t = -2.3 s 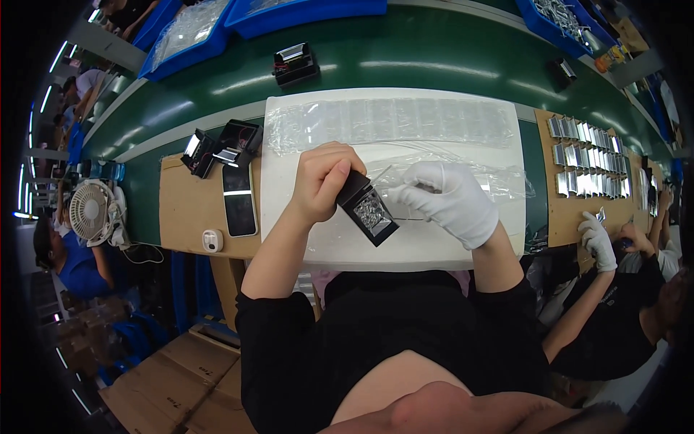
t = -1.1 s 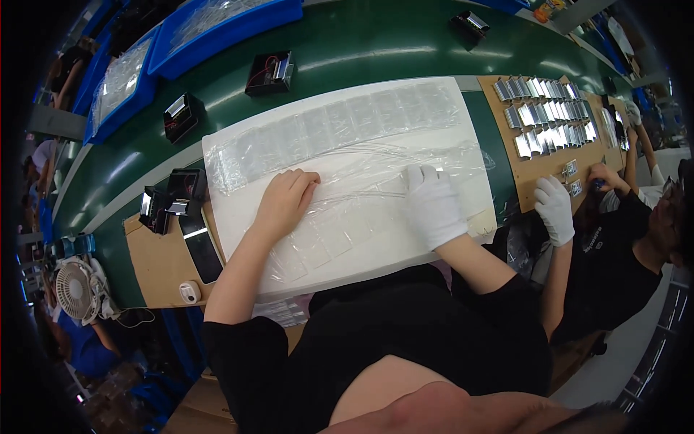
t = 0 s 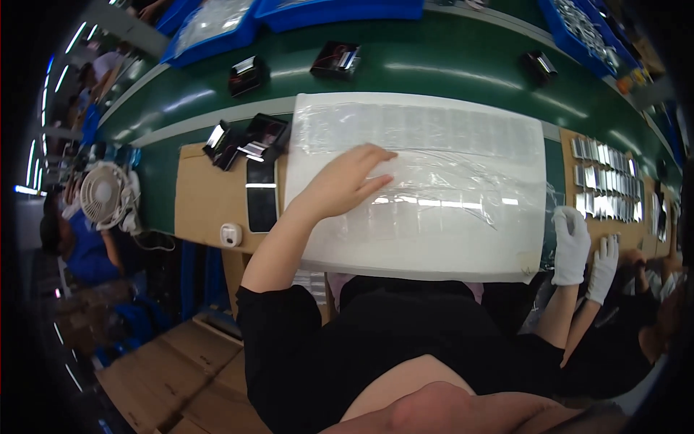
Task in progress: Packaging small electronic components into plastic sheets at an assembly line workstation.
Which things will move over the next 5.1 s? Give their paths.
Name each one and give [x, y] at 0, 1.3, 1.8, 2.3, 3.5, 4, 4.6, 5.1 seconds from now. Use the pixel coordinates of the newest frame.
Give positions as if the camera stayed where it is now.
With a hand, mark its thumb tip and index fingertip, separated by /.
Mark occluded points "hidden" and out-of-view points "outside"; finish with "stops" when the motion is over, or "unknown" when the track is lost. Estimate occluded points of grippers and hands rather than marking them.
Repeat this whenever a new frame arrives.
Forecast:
black lamp housing: [264, 137] [397, 187] [432, 171] [437, 169] [427, 169] [458, 114] [370, 72] [370, 72]
clear plastic wrapping sheet: [423, 197] [423, 197] [423, 197] [423, 197] [423, 197] [423, 197] [442, 196] [435, 196]
clear plastic lens cover: [555, 206] [433, 189] [442, 176] [449, 173] [446, 173] [475, 117] hidden hidden
left hand: [383, 175]/[386, 154] [406, 216]/[385, 154] [433, 206]/[450, 147] [448, 202]/[444, 132] [445, 202]/[443, 128] [467, 145]/[488, 82] [390, 165]/[395, 160] [392, 170]/[398, 162]
right hand: [557, 219]/[558, 211] [438, 188]/[440, 184] [440, 185]/[447, 193] [472, 176]/[482, 194] [469, 172]/[474, 190] [505, 171]/[503, 182] [504, 206]/[511, 195] [535, 199]/[532, 197]

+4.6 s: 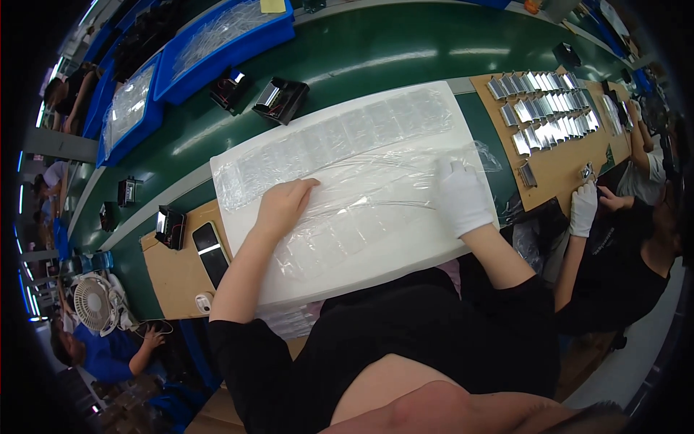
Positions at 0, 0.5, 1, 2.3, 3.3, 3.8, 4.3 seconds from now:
black lamp housing: [231, 90] [231, 90] [181, 118] [285, 239] [266, 110] [137, 191] [137, 191]
clear plastic wrapping sheet: [363, 201] [355, 205] [349, 212] stops
clear plastic lens cover: hidden [463, 154] [485, 146] [331, 203] hidden hidden hidden
left hand: [309, 190]/[313, 184] [313, 193]/[315, 184] [208, 124]/[200, 107] [277, 148]/[300, 175] [276, 105]/[275, 91] [298, 208]/[300, 198] [297, 210]/[295, 198]
right hand: [440, 179]/[443, 165] [471, 158]/[468, 157] [506, 146]/[497, 141] [339, 199]/[341, 202] [401, 173]/[401, 162] [400, 187]/[405, 174] [444, 178]/[433, 164]

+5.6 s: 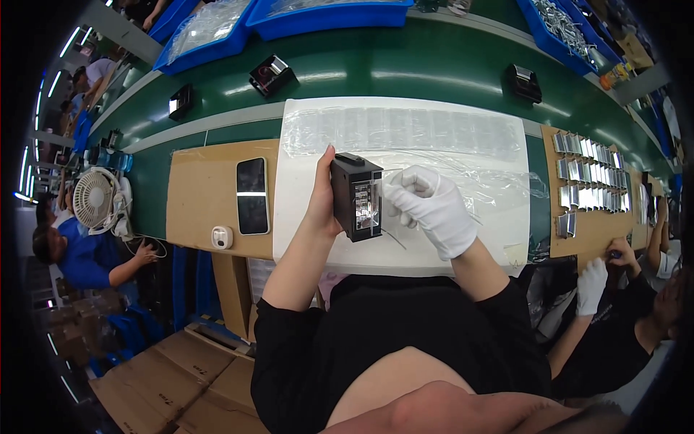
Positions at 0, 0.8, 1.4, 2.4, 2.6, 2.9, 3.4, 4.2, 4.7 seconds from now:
black lamp housing: [357, 196] [390, 197] [388, 185] [340, 62] stops
black lamp housing: [524, 84] [524, 84] [524, 84] [524, 84] [524, 84] [524, 84] [524, 84] [420, 133] [414, 157]
clear plastic wrapping sheet: [434, 195] [434, 195] [434, 195] [403, 202] [397, 198] [400, 198] [416, 200] [425, 196] [425, 196]
clear plastic lens cover: [378, 195] [396, 212] [386, 191] hidden hidden hidden hidden hidden hidden
clear plastic lens cover: hidden hidden hidden hidden hidden [460, 201] [529, 206] [465, 173] [410, 169]
left hand: [325, 147]/[363, 164] [351, 148]/[387, 165] [348, 148]/[385, 160] [350, 179]/[361, 167] [352, 179]/[364, 163] [353, 178]/[365, 162] [359, 169]/[372, 155] [385, 72]/[401, 102] [378, 104]/[394, 128]
right hand: [387, 190]/[391, 191] [397, 201]/[407, 210] [380, 207]/[392, 185] [444, 199]/[447, 187] [442, 204]/[448, 193] [458, 201]/[461, 201] [529, 203]/[522, 202] [467, 163]/[469, 159] [416, 176]/[415, 177]

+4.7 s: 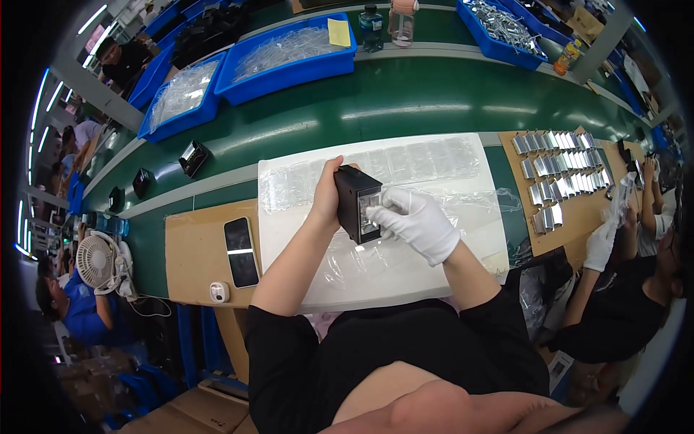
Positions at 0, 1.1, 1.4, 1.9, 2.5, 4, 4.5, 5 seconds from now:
black lamp housing: [359, 204] [289, 113] [289, 113] [289, 113] [289, 113] hidden hidden hidden
left hand: [336, 157]/[354, 176] [412, 188]/[410, 158] [419, 200]/[419, 181] [328, 187]/[315, 170] [303, 182]/[299, 170] [300, 179]/[301, 170] [304, 184]/[310, 187] [315, 188]/[318, 203]
right hand: [377, 216]/[377, 218] [431, 215]/[430, 211] [424, 212]/[421, 211] [376, 193]/[374, 194] [368, 189]/[370, 189] [366, 190]/[370, 192] stops

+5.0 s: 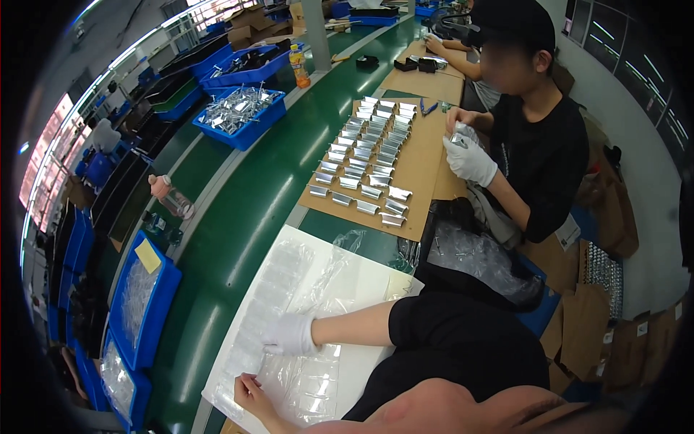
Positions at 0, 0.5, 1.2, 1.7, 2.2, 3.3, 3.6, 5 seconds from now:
clear plastic wrapping sheet: [314, 349] [314, 349] [314, 349] [314, 349] [319, 344] [311, 345] [314, 335] [319, 339]
left hand: [242, 376]/[255, 382] [261, 370]/[272, 376] [267, 370]/[272, 371] [270, 372]/[272, 369] [273, 369]/[276, 366] [288, 368]/[281, 362] [297, 368]/[292, 362] [288, 364]/[288, 353]
right hand: [268, 348]/[274, 344] [269, 348]/[274, 345] [270, 349]/[275, 345] [313, 332]/[292, 310] [347, 303]/[340, 291] [335, 295]/[328, 284] [334, 283]/[330, 276] [318, 315]/[305, 302]

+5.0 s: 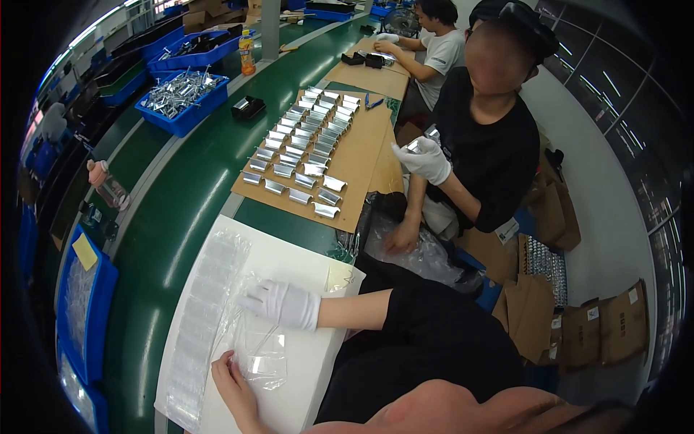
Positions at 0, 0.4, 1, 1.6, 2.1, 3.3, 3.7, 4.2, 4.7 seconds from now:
black lamp housing: [248, 109] [248, 109] [248, 109] [248, 109] [248, 109] [248, 109] [141, 233] hidden outside
clear plastic lens cover: hidden [249, 293] [278, 251] [277, 254] [268, 268] [229, 226] [212, 280] [196, 360] [201, 352]
left hand: [235, 366]/[233, 354] [235, 364]/[233, 352] [235, 366]/[236, 354] [226, 368]/[224, 359] [221, 369]/[222, 364] [224, 374]/[218, 366] [220, 368]/[210, 360] [215, 392]/[191, 354] [243, 369]/[191, 361]
right hand: [259, 310]/[245, 297] [262, 303]/[247, 297] [276, 260]/[275, 260] [276, 263]/[273, 254] [272, 274]/[264, 267] [234, 230]/[217, 217] [181, 212]/[175, 212] [191, 356]/[189, 360] [185, 341]/[208, 358]

